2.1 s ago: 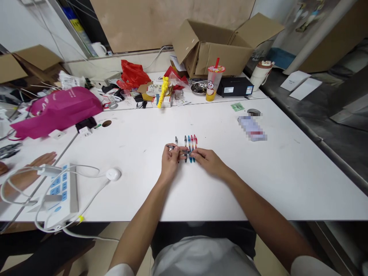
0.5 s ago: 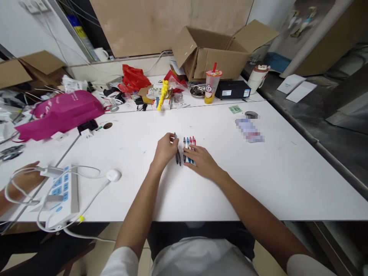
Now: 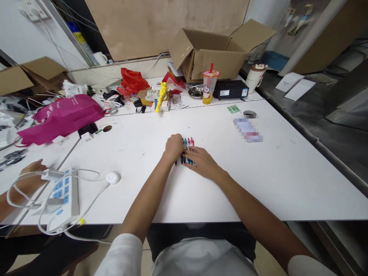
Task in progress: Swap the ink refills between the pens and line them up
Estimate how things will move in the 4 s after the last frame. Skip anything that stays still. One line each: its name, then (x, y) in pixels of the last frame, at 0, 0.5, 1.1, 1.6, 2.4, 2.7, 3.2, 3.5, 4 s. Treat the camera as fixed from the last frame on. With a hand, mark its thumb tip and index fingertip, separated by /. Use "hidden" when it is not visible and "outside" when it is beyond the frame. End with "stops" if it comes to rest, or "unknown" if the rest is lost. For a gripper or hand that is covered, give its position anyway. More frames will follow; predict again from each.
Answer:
black gel pen: (175, 162) (174, 155) (173, 150) (177, 150) (178, 148) (178, 148) (178, 149) (177, 149) (173, 147)
left hand: (182, 145)/(182, 144) (176, 142)/(175, 139) (174, 143)/(174, 144) (177, 143)/(174, 145) (176, 142)/(174, 144) (176, 143)/(175, 145) (175, 143)/(175, 146) (173, 142)/(175, 148) (166, 143)/(168, 147)
right hand: (184, 164)/(179, 158) (189, 156)/(185, 157) (185, 158)/(185, 164) (187, 156)/(189, 161) (189, 153)/(189, 149) (189, 152)/(190, 147) (189, 153)/(189, 151) (190, 154)/(188, 153) (198, 146)/(198, 147)

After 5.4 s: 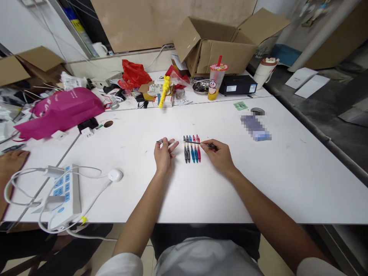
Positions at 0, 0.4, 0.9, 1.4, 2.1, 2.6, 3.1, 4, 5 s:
black gel pen: (169, 142) (174, 143) (178, 144) (186, 146) (185, 147) (185, 148) (185, 149) (181, 152) (171, 158)
left hand: (166, 136)/(167, 141) (168, 137)/(169, 142) (171, 137)/(170, 142) (179, 139)/(176, 143) (177, 139)/(175, 143) (176, 139)/(176, 144) (178, 139)/(177, 145) (177, 139)/(173, 137) (169, 146)/(168, 144)
right hand: (201, 145)/(201, 147) (198, 148)/(198, 149) (198, 148)/(196, 146) (196, 153)/(191, 147) (193, 153)/(192, 152) (192, 153)/(194, 156) (191, 154)/(192, 160) (202, 144)/(196, 147) (248, 142)/(262, 137)

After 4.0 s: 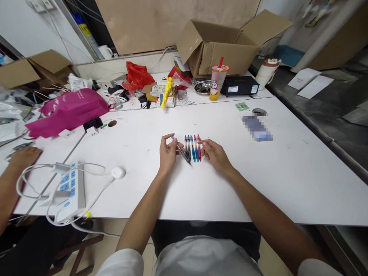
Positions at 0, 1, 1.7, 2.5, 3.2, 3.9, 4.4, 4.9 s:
black gel pen: (182, 151) (172, 157) (178, 154) (182, 150) stops
pink gel pen: (200, 148) (200, 148) (200, 148) (199, 140) (184, 147) stops
left hand: (178, 137)/(174, 136) (170, 145)/(170, 144) (177, 144)/(178, 141) (177, 138)/(179, 138) (181, 139)/(183, 142) (179, 139)/(179, 144) (179, 140)/(179, 143) (175, 139)/(178, 143)
right hand: (202, 143)/(197, 146) (249, 142)/(263, 137) (204, 151)/(206, 156) (201, 146)/(205, 150) (194, 151)/(194, 156) (196, 149)/(196, 143) stops

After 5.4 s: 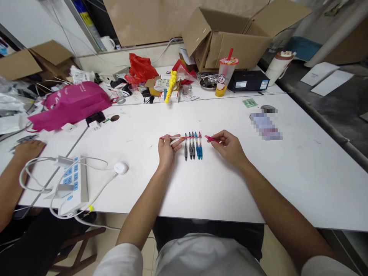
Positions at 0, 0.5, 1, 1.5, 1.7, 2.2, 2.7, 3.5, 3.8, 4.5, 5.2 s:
pink gel pen: (187, 138) (191, 141) (191, 141) (191, 138) (192, 139) (192, 140) (194, 143) (193, 142) (193, 142) (193, 143) (191, 151)
left hand: (168, 133)/(171, 137) (175, 134)/(177, 138) (176, 135)/(178, 138) (171, 133)/(173, 136) (177, 133)/(179, 138) (177, 133)/(178, 138) (182, 134)/(182, 139) (187, 135)/(186, 139) (186, 135)/(185, 140) (186, 136)/(186, 139) (184, 135)/(181, 132)
right hand: (210, 142)/(213, 140) (204, 143)/(202, 145) (204, 143)/(205, 146) (208, 140)/(208, 143) (206, 142)/(206, 143) (208, 141)/(204, 140) (203, 147)/(199, 145) (202, 146)/(203, 147) (203, 144)/(204, 151) (201, 146)/(206, 157) (201, 149)/(207, 158)

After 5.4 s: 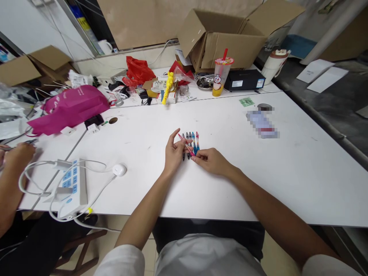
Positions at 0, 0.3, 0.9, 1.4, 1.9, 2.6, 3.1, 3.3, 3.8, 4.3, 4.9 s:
pink gel pen: (188, 148) (205, 141) (203, 145) stops
pen with blue grip and pink top: (198, 143) (198, 143) (198, 143) (198, 145) (206, 143) (189, 144) (190, 143) (190, 142) (189, 142) (184, 138) (189, 141)
left hand: (186, 137)/(180, 129) (181, 136)/(181, 136) (181, 136)/(183, 139) (181, 137)/(182, 139) (181, 137)/(183, 139) (183, 136)/(184, 139) (183, 135)/(184, 139) (183, 135)/(184, 139) (180, 134)/(182, 139) (166, 133)/(170, 137) (176, 133)/(178, 138)
right hand: (192, 158)/(202, 164) (203, 148)/(212, 158) (201, 149)/(206, 155) (199, 159)/(194, 149) (203, 144)/(198, 140) (196, 147)/(195, 154) (200, 144)/(201, 138) (200, 145)/(201, 138) (201, 146)/(199, 145) (211, 136)/(212, 137) (201, 144)/(201, 144)

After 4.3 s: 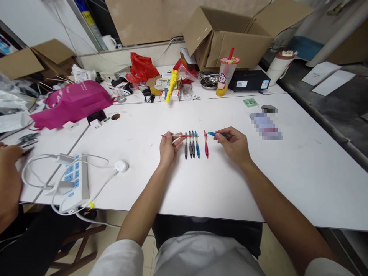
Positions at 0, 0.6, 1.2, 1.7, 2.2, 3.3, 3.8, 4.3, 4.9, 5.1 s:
pen with blue grip and pink top: (189, 136) (193, 139) (188, 136) (193, 139) (195, 140) (194, 141) (191, 140) (187, 143) (189, 145) (191, 147)
left hand: (169, 130)/(173, 135) (180, 131)/(181, 136) (168, 129)/(172, 133) (181, 131)/(183, 136) (180, 131)/(182, 136) (188, 134)/(186, 137) (186, 133)/(185, 137) (183, 133)/(175, 130) (190, 137)/(181, 129) (190, 137)/(180, 128)
right hand: (216, 135)/(216, 136) (204, 142)/(204, 143) (211, 138)/(210, 139) (205, 142)/(201, 140) (206, 144)/(203, 142) (203, 146)/(203, 143) (204, 143)/(205, 151) (207, 141)/(205, 148) (198, 162)/(190, 149) (197, 164)/(189, 153)

